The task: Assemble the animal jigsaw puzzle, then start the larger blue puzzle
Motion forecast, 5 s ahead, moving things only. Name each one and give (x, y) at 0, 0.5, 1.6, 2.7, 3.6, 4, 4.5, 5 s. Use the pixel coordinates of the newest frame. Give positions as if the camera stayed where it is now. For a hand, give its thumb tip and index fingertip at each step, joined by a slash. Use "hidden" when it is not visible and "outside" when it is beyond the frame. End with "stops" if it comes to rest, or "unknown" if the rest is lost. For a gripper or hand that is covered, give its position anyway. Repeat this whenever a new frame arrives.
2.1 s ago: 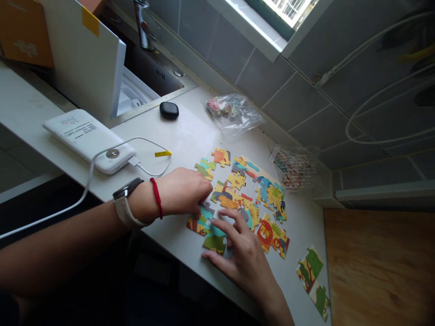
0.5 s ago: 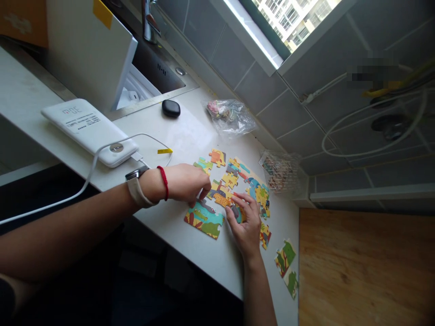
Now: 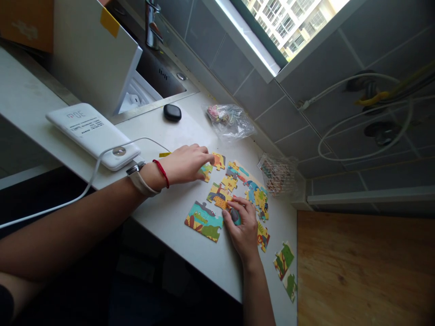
yellow and grey hippo puzzle piece: (232, 169) (232, 169) (231, 171) (211, 197) stops
leopard and tree trunk puzzle section: (220, 197) (220, 197) (220, 197) hidden hidden (220, 200) (224, 193) (227, 191)
left hand: (203, 176)/(210, 165) (200, 174)/(210, 166) (202, 196)/(216, 167) (196, 212)/(220, 177) (200, 200)/(217, 173) (201, 200)/(214, 174) (201, 199)/(218, 173) (203, 199)/(209, 185)
right hand: (229, 209)/(228, 204) (229, 186)/(233, 172) (230, 174)/(234, 163) (216, 193)/(215, 193) (216, 195)/(213, 190) (217, 207)/(212, 196) (223, 197)/(218, 197) (209, 218)/(217, 219)

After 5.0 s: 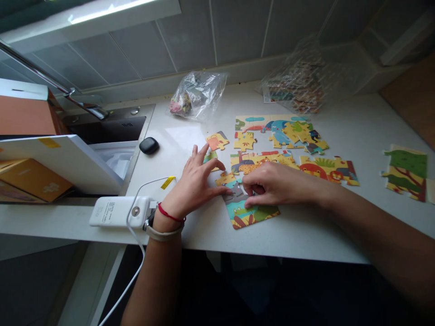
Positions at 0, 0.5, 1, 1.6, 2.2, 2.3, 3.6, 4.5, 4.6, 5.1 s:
crocodile puzzle section: (251, 211) (251, 211) (248, 217) stops
leopard and tree trunk puzzle section: (246, 163) (246, 163) (246, 163) (244, 165) (247, 162) (247, 163) (236, 171) (240, 171) (242, 171) (249, 170)
teal, grey and yellow puzzle piece: (229, 199) (229, 199) (229, 199) (229, 199) (229, 199) (229, 199) (229, 199) (229, 199) (229, 199) (246, 185)
left hand: (229, 189)/(224, 173) (231, 191)/(228, 177) (228, 196)/(227, 180) (215, 174)/(219, 167) (221, 184)/(216, 155) (223, 188)/(217, 155) (227, 189)/(221, 157) (227, 176)/(223, 156) (228, 175)/(230, 161) (232, 177)/(237, 169)
right hand: (248, 202)/(256, 197) (246, 203)/(253, 198) (240, 196)/(247, 193) (246, 158)/(241, 158) (248, 166)/(242, 154) (249, 172)/(241, 158) (237, 179)/(228, 176) (243, 168)/(240, 167) (241, 171)/(240, 172) (259, 187)/(254, 173)

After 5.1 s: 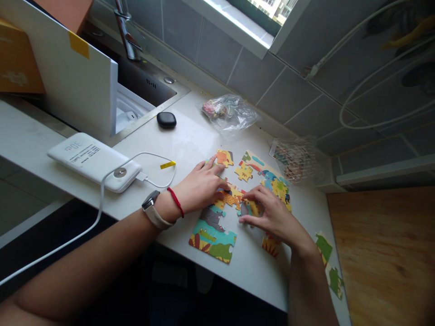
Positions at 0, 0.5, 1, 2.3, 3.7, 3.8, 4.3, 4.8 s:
leopard and tree trunk puzzle section: (231, 195) (235, 196) (234, 183) stops
teal, grey and yellow puzzle piece: (248, 210) (258, 219) (299, 263) (318, 279) stops
small yellow patterned puzzle piece: (244, 172) (244, 172) (244, 172) (244, 172) (238, 167) (235, 164) (232, 158) (232, 158)
left hand: (223, 194)/(230, 190) (222, 197)/(231, 188) (197, 248)/(213, 236) (224, 243)/(233, 217) (240, 172)/(237, 166) (236, 169)/(233, 164) (232, 260)/(250, 220) (228, 252)/(238, 215)
right hand: (239, 215)/(241, 201) (251, 211)/(253, 209) (292, 239)/(285, 231) (294, 195)/(287, 184) (273, 196)/(265, 191) (268, 196)/(261, 190) (273, 190)/(268, 180) (268, 189)/(263, 178)

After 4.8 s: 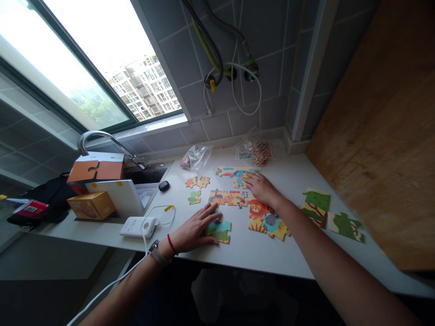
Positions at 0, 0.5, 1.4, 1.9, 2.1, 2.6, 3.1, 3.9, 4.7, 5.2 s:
orange and yellow lion body puzzle piece: (191, 182) (191, 182) (191, 182) (191, 182) (191, 182) (191, 182) (193, 182) (204, 182) (251, 184) (257, 212)
left hand: (219, 244)/(222, 215) (217, 239)/(221, 208) (216, 236)/(214, 209) (215, 235)/(215, 210) (212, 234)/(215, 209) (204, 199)/(204, 190) (192, 189)/(192, 174) (207, 179)/(207, 174) (238, 178)/(241, 176) (259, 215)/(270, 206)
right hand: (246, 184)/(241, 179) (245, 185)/(240, 178) (247, 185)/(242, 176) (246, 184)/(243, 177) (246, 184)/(244, 176) (246, 184)/(243, 176) (246, 184)/(243, 177) (249, 173)/(246, 175) (261, 190)/(269, 191) (275, 229)/(275, 233)

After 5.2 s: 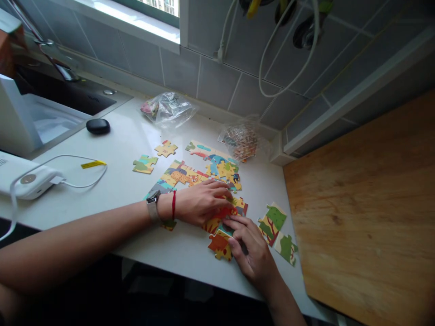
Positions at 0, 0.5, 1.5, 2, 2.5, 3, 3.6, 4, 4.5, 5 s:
teal, grey and yellow puzzle piece: (224, 239) (228, 235) (231, 237) (183, 246) (182, 249) (183, 246) (183, 246) (182, 246) (182, 247) (208, 175)
orange and yellow lion body puzzle piece: (228, 226) (232, 226) (249, 223) (234, 224) (231, 222) (228, 225) (228, 225) stops
left hand: (219, 216)/(235, 211) (223, 219)/(233, 217) (229, 238)/(222, 228) (207, 247)/(212, 246) (205, 254)/(210, 253) (203, 258)/(208, 252) (203, 259)/(206, 250) (204, 257)/(205, 250) (204, 260)/(203, 251) (220, 162)/(213, 166)
right hand: (231, 239)/(230, 244) (242, 236)/(241, 244) (263, 224)/(254, 226) (239, 232)/(239, 230) (227, 243)/(230, 234) (226, 237)/(228, 230) (226, 236)/(224, 225) (232, 230)/(228, 218) (235, 227)/(232, 207) (224, 236)/(222, 212)

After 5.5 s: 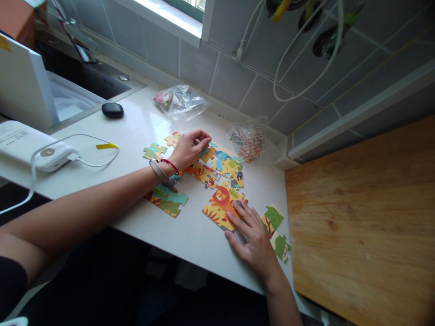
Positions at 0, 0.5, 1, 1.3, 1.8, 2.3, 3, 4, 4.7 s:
teal, grey and yellow puzzle piece: (207, 155) (206, 161) (211, 168) (212, 169) (212, 169) hidden hidden hidden hidden
dark blue and yellow bird puzzle piece: (237, 182) (237, 182) (237, 182) (237, 182) (237, 182) (237, 182) (242, 180) (208, 188) (209, 188)
left hand: (212, 140)/(210, 142) (210, 146)/(213, 149) (206, 156)/(219, 158) (212, 159)/(217, 158) (219, 152)/(226, 156) (203, 171)/(217, 162) (202, 178)/(207, 178) (200, 185)/(205, 185) (198, 189)/(202, 186)
right hand: (229, 232)/(225, 214) (230, 231)/(226, 219) (231, 230)/(226, 219) (232, 229)/(228, 221) (233, 228)/(228, 219) (241, 207)/(238, 200) (236, 174)/(247, 172) (207, 190)/(209, 186) (208, 191)/(214, 193)

